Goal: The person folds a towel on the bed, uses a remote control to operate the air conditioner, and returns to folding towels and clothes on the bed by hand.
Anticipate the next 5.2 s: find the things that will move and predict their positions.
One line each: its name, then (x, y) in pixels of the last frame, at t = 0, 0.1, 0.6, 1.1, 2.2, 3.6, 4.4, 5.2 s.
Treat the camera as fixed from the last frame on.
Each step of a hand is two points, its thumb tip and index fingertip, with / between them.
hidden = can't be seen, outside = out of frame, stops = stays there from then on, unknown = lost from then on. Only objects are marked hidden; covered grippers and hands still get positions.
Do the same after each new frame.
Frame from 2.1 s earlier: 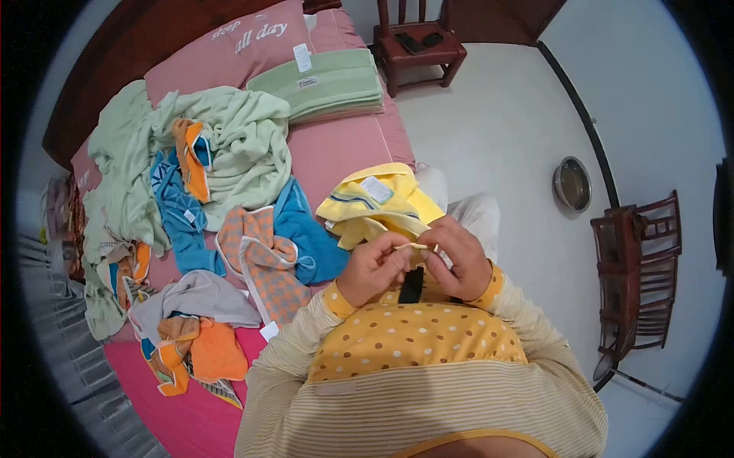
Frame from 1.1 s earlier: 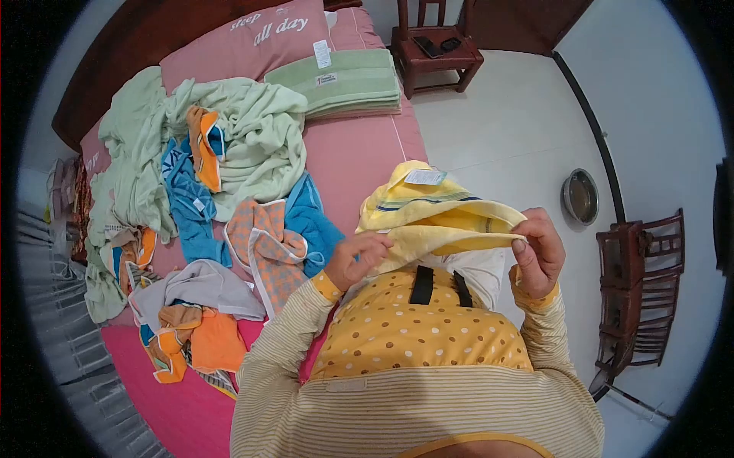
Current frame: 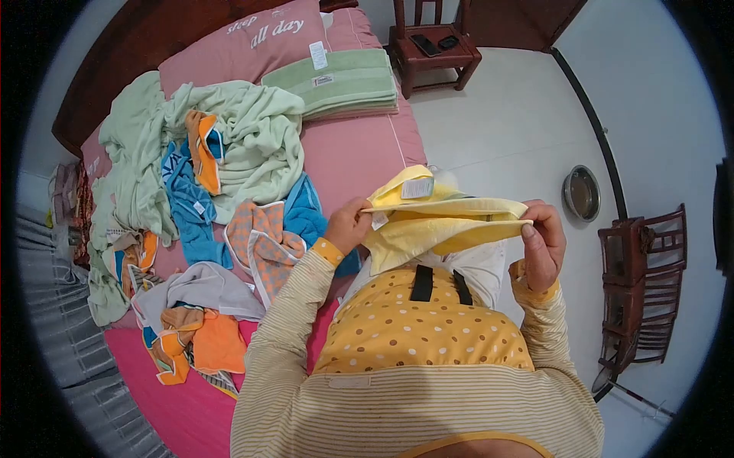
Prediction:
yellow towel with blue stripe: (436, 221) (434, 220) (425, 223) (428, 224) (431, 221) (433, 222) (448, 87) (421, 229)
left hand: (370, 215)/(372, 208) (366, 215)/(367, 209) (360, 262)/(367, 253) (368, 261)/(368, 260) (377, 248)/(376, 233) (373, 263)/(376, 250) (265, 47)/(271, 38) (341, 287)/(348, 283)
right hand: (529, 229)/(527, 222) (530, 226)/(528, 219) (528, 206)/(524, 200) (527, 208)/(527, 202) (528, 213)/(527, 205) (531, 205)/(529, 199) (586, 77)/(581, 72) (485, 288)/(478, 285)

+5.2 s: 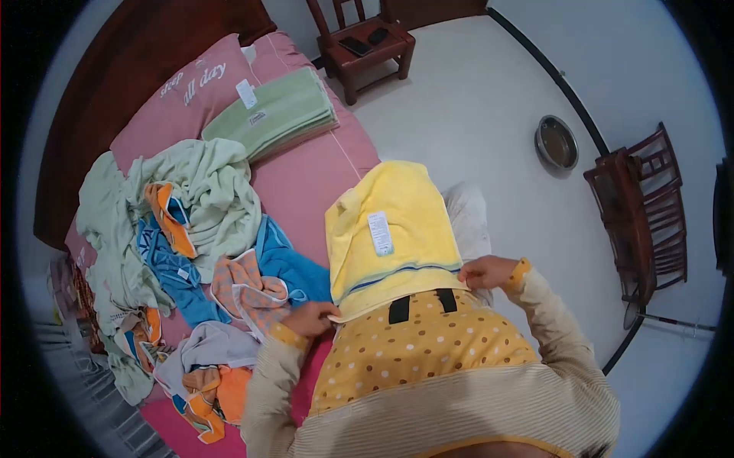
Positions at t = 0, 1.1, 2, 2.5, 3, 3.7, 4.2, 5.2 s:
yellow towel with blue stripe: (390, 238) (379, 228) (375, 228) (376, 225) (372, 229) (372, 232) (373, 230) (377, 170)
left hand: (328, 317)/(334, 310) (303, 208)/(309, 209) (288, 195)/(286, 187) (309, 203)/(309, 192) (297, 219)/(296, 207) (332, 309)/(335, 295) (342, 307)/(346, 285) (252, 187)/(247, 169)
right hand: (471, 279)/(464, 278) (429, 152)/(428, 148) (435, 144)/(431, 142) (438, 143)/(434, 140) (435, 162)/(429, 154) (448, 282)/(438, 270) (438, 275)/(432, 268) (496, 137)/(490, 122)

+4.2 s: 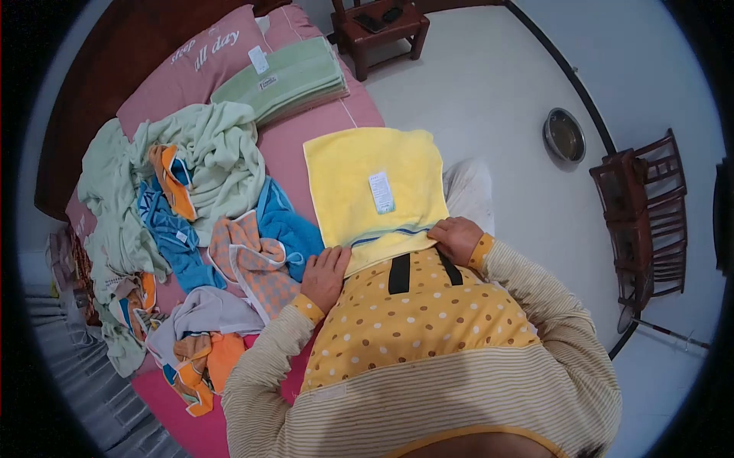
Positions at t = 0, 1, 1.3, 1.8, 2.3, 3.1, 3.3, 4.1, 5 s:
yellow towel with blue stripe: (377, 195) (387, 119) (380, 58) (375, 183) (368, 187) (368, 189) (368, 188) (366, 138) (382, 148)
left hand: (341, 271)/(346, 248) (260, 126)/(258, 108) (127, 75)/(142, 53) (286, 113)/(290, 112) (289, 137)/(290, 139) (299, 130)/(297, 136) (305, 131)/(302, 136) (272, 101)/(276, 98) (212, 59)/(223, 56)
right hand: (440, 245)/(435, 236) (506, 99)/(500, 86) (578, 36)/(567, 15) (433, 95)/(428, 93) (420, 115)/(415, 115) (420, 120)/(415, 122) (419, 116)/(416, 117) (436, 69)/(432, 66) (525, 39)/(518, 31)

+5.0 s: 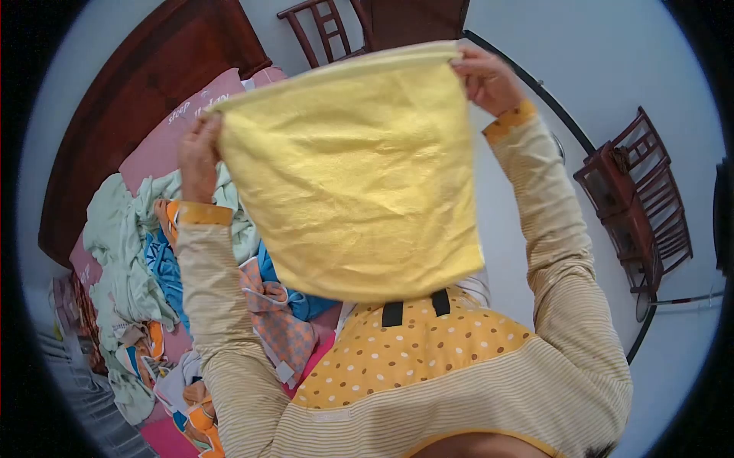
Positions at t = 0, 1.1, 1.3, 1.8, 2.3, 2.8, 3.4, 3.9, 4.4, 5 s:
yellow towel with blue stripe: (356, 177) (362, 200) (364, 211) (374, 232) (370, 231) (370, 232) (368, 234) (372, 231) (374, 230) (358, 138)
left hand: (215, 114)/(224, 113) (278, 161)/(280, 158) (278, 186)/(279, 180) (307, 271)/(309, 262) (297, 258)/(299, 250) (298, 265)/(300, 257) (310, 247)/(316, 250) (328, 242)/(330, 244) (319, 241)/(330, 238) (314, 114)/(329, 98)
right hand: (457, 63)/(451, 58) (414, 122)/(412, 120) (429, 143)/(426, 140) (450, 228)/(446, 221) (449, 223)/(444, 214) (449, 233)/(444, 226) (433, 220)/(425, 220) (428, 223)/(415, 225) (437, 217)/(428, 212) (438, 212)/(430, 215)

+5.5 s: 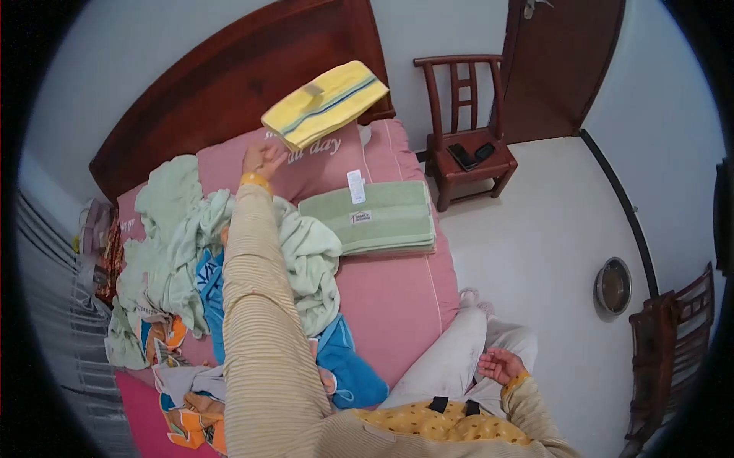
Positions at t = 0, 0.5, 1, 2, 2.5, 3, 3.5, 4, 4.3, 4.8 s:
yellow towel with blue stripe: (325, 105) (310, 138) stops
pale lavender towel: (192, 381) (192, 381) (192, 381) (192, 381) (215, 400) (363, 414) (377, 406) (417, 392) (451, 396) (527, 379)
orange and grey checkered towel: (325, 378) (325, 378) (305, 381) (288, 394) (313, 405) stops
left hand: (267, 144)/(266, 138) (253, 320)/(252, 312) (281, 377)/(272, 367) (236, 374)/(230, 370) (241, 387)/(242, 385) (463, 414)/(473, 396) (452, 415)/(455, 400) (366, 355)/(365, 339) (345, 344)/(355, 332) (287, 289)/(294, 289)
right hand: (498, 352)/(491, 351) (492, 353)/(485, 352) (489, 364)/(485, 361) (487, 366)/(484, 363) (486, 363)/(484, 359) (490, 414)/(514, 387) (492, 394)/(488, 395) (541, 373)/(531, 374) (603, 350)/(596, 341) (665, 359)/(664, 336)

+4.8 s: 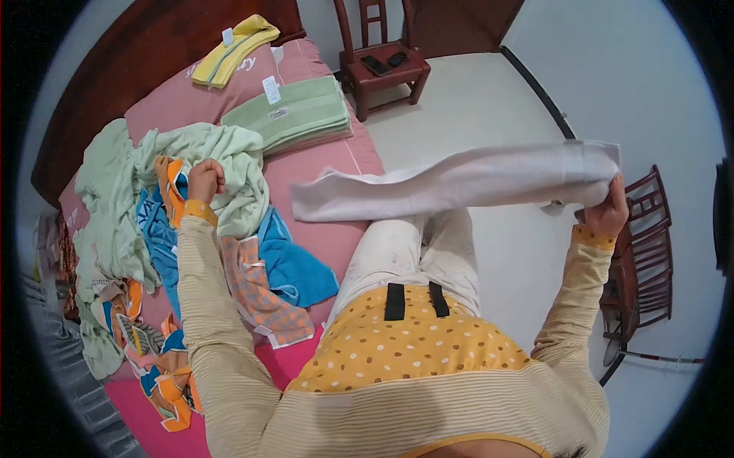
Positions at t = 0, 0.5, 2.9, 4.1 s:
pale lavender towel: (459, 183) (403, 204) (445, 293) (375, 220)
left hand: (215, 177)/(221, 174) (444, 310)/(475, 268) (134, 368)/(121, 364) (306, 169)/(308, 172)
right hand: (617, 180)/(606, 161) (464, 307)/(452, 304) (690, 256)/(685, 235) (441, 172)/(437, 172)

